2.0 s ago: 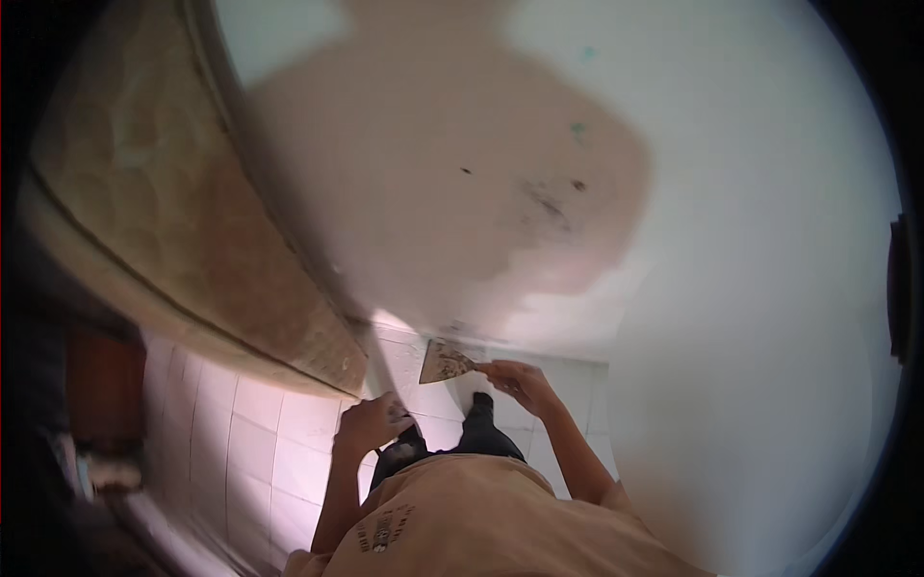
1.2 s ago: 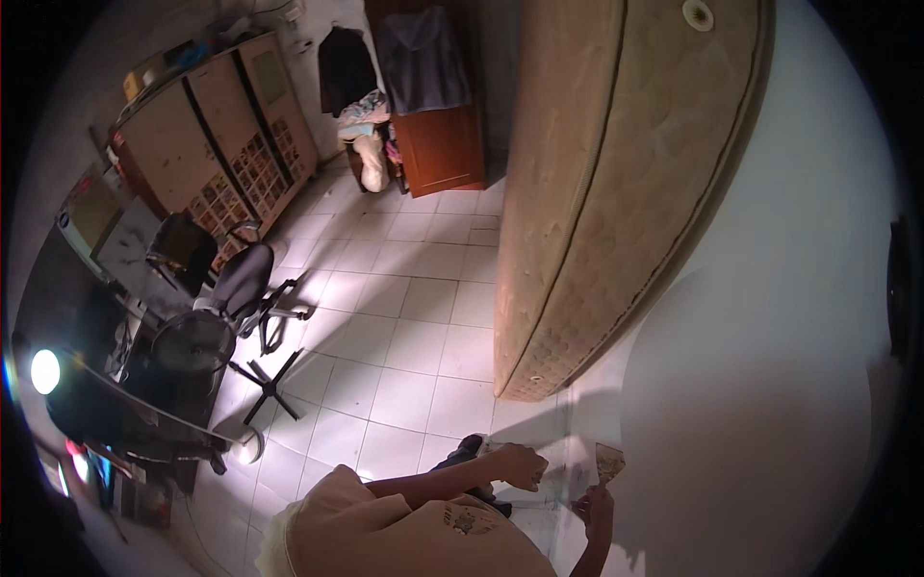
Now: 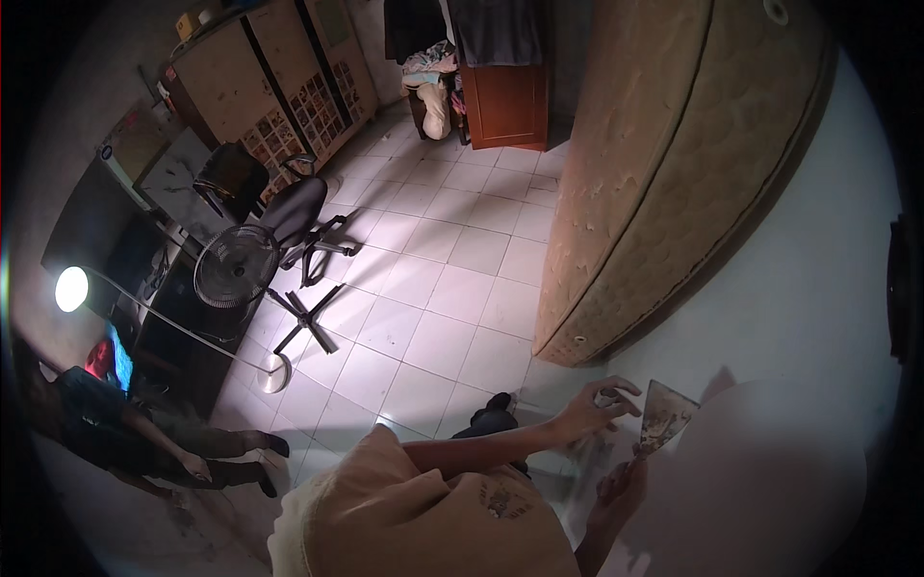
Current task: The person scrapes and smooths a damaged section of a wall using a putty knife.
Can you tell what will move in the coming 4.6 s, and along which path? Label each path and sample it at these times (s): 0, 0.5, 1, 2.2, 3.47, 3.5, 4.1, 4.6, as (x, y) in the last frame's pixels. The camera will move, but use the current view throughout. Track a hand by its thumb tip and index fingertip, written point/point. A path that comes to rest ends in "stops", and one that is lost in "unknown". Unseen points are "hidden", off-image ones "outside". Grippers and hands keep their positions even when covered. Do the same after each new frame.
wooden-handled putty knife: (657, 430) (725, 474) (727, 483) (711, 516) (723, 492) (724, 493) (716, 478) (727, 449)
small white-handled tool: (605, 404) (597, 397) (615, 401) (629, 443) (606, 422) (601, 423) (604, 415) (590, 403)
left hand: (631, 406)/(639, 393) (614, 394)/(619, 388) (635, 404)/(638, 405) (639, 447)/(641, 446) (629, 433)/(632, 429) (623, 428)/(627, 424) (631, 413)/(635, 411) (613, 399)/(619, 398)
right hand: (646, 462)/(634, 462) (687, 498)/(698, 483) (677, 510)/(703, 503) (689, 534)/(698, 532) (698, 506)/(715, 502) (702, 502)/(715, 495) (693, 498)/(705, 484) (703, 474)/(716, 460)

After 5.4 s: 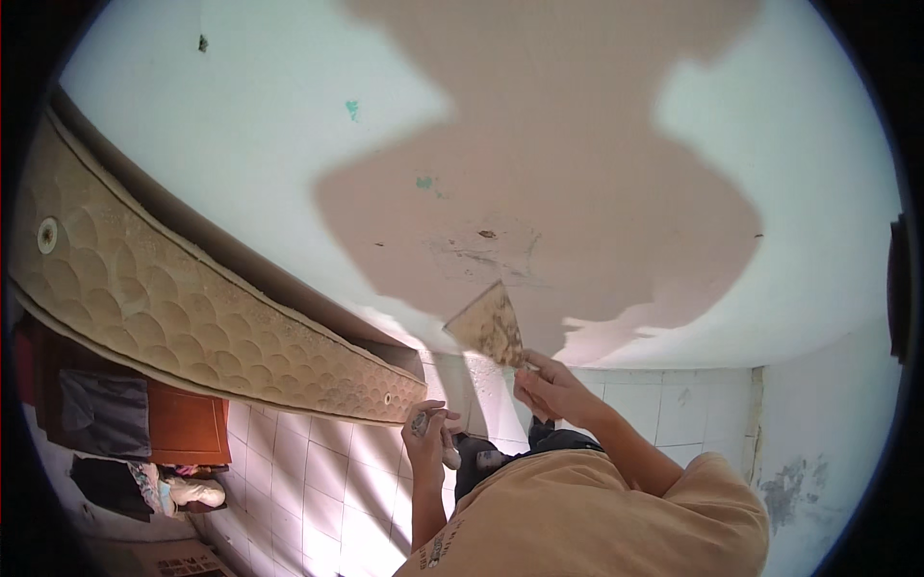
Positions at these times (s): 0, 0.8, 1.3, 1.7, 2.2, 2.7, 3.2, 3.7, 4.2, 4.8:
wooden-handled putty knife: (502, 340) (483, 306) (500, 298) (485, 307) (562, 299) (514, 319) (490, 450) (503, 459) (512, 450) (503, 455)
small white-handled tool: (440, 440) (339, 381) (331, 381) (320, 384) (322, 388) (321, 393) (363, 386) (377, 379) (358, 377) (342, 401)
left hand: (442, 411)/(443, 404) (357, 370)/(361, 366) (350, 374)/(354, 370) (341, 379)/(344, 374) (341, 386)/(346, 382) (341, 392)/(345, 389) (384, 383)/(393, 379) (397, 375)/(408, 372) (380, 370)/(387, 365) (360, 397)/(365, 396)
right hand: (517, 370)/(505, 358) (471, 324)/(456, 337) (485, 312)/(466, 329) (479, 312)/(460, 331) (539, 305)/(513, 321) (505, 326)/(483, 345) (487, 452)/(460, 455) (496, 462)/(470, 463) (480, 458)/(486, 457) (486, 468)/(499, 463)

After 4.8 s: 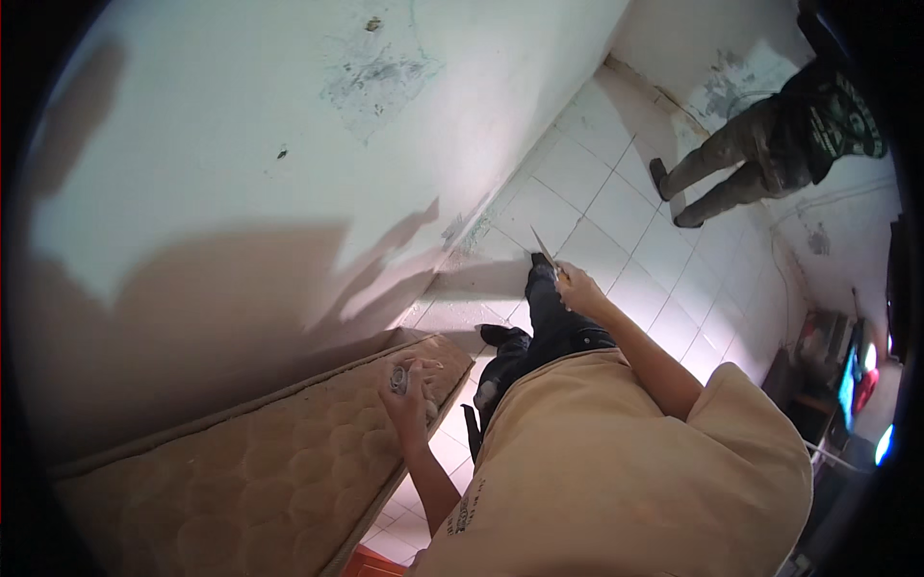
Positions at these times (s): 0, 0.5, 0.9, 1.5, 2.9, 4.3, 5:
wooden-handled putty knife: (549, 258) (539, 276) (538, 191) (438, 74) (432, 86) (399, 112) (402, 116)
small white-handled tool: (411, 388) (498, 385) (506, 331) (541, 334) (520, 351) stops
left hand: (416, 362)/(417, 357) (486, 366)/(477, 354) (492, 315)/(476, 310) (523, 319)/(512, 317) (502, 340)/(490, 338) stops
right hand: (556, 279)/(555, 269) (554, 292)/(546, 278) (547, 173)/(546, 169) (556, 25)/(492, 74) (521, 147)/(478, 121) (472, 155)/(439, 134) (454, 143)/(435, 143)

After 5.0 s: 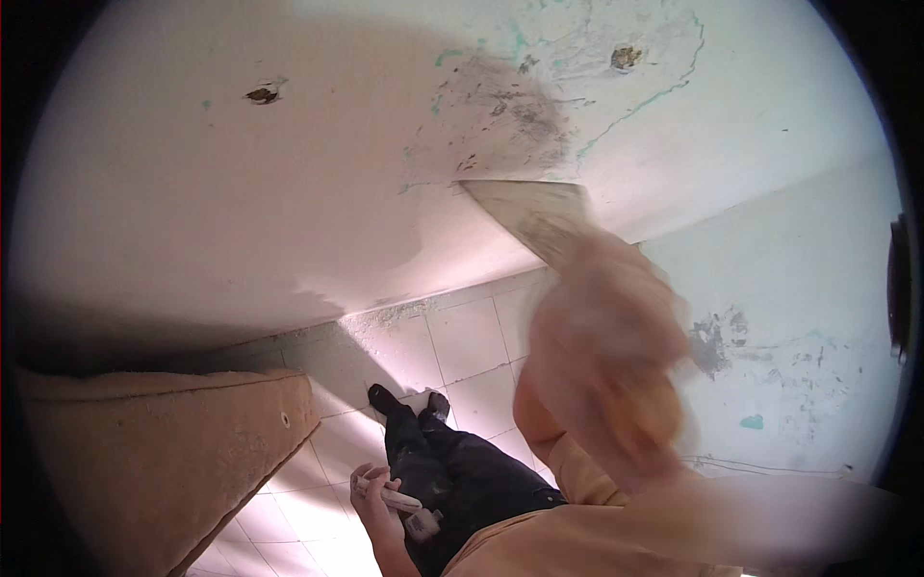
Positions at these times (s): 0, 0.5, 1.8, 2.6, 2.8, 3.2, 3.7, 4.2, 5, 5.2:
wooden-handled putty knife: (566, 251) (555, 247) (528, 406) (541, 495) (535, 502) (535, 494) (524, 493) (462, 478) (477, 335) (496, 358)
small white-handled tool: (393, 498) (392, 496) (392, 474) (410, 393) (401, 401) (364, 407) (353, 433) (358, 477) (414, 460) (398, 466)
left hand: (384, 476)/(371, 465) (381, 475)/(368, 462) (382, 449)/(365, 428) (435, 371)/(431, 348) (423, 376)/(420, 353) (381, 385)/(376, 356) (375, 407)/(376, 383) (366, 444)/(368, 428) (409, 431)/(406, 420) (392, 436)/(391, 426)
right hand: (617, 404)/(565, 340) (630, 500)/(580, 373) (514, 420)/(532, 414) (481, 470)/(484, 473) (472, 477)/(476, 480) (454, 476)/(468, 480) (423, 486)/(443, 479) (446, 489)/(463, 497) (720, 501)/(579, 460) (669, 537)/(556, 488)

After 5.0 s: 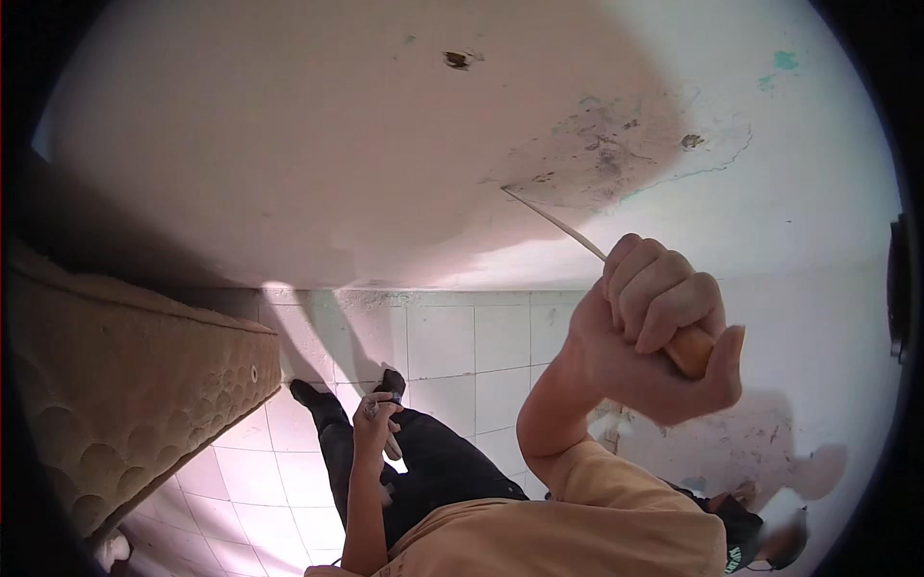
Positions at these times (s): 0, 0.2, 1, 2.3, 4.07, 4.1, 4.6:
wooden-handled putty knife: (601, 257) (622, 263) (628, 265) (627, 253) (613, 260) (613, 257) (596, 263)
right hand: (736, 352)/(646, 349) (719, 361)/(641, 358) (717, 363)/(639, 343) (738, 376)/(659, 352) (705, 349)/(641, 344) (712, 358)/(650, 351) (658, 352)/(607, 323)

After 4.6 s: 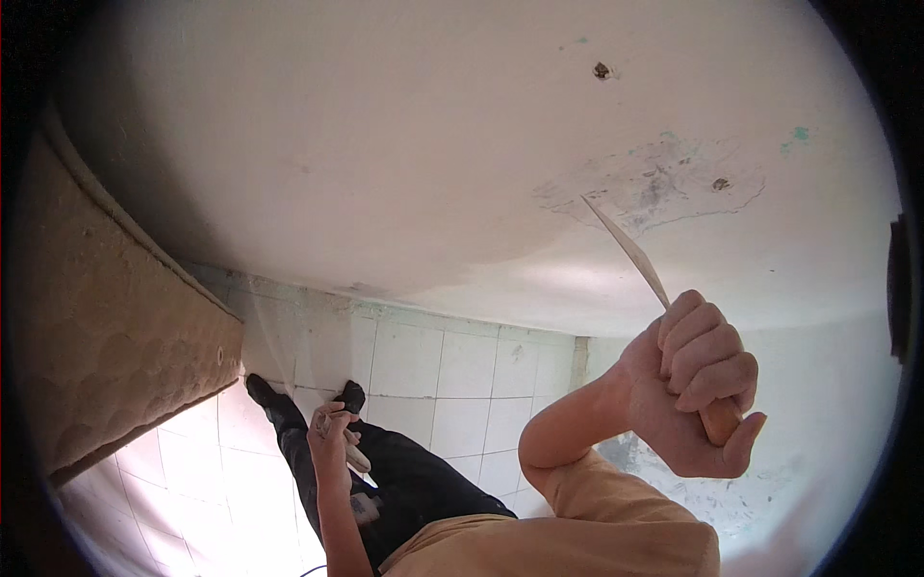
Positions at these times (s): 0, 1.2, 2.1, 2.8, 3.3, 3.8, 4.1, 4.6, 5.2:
wooden-handled putty knife: (658, 291) (566, 257) (617, 257) (641, 276) (594, 249) (591, 248) (627, 257) (621, 268) (616, 261)
right hand: (712, 373)/(654, 349) (626, 305)/(621, 316) (716, 374)/(646, 349) (725, 404)/(666, 385) (652, 373)/(621, 364) (698, 350)/(638, 349) (701, 351)/(655, 349) (680, 379)/(647, 363) (650, 367)/(627, 363)

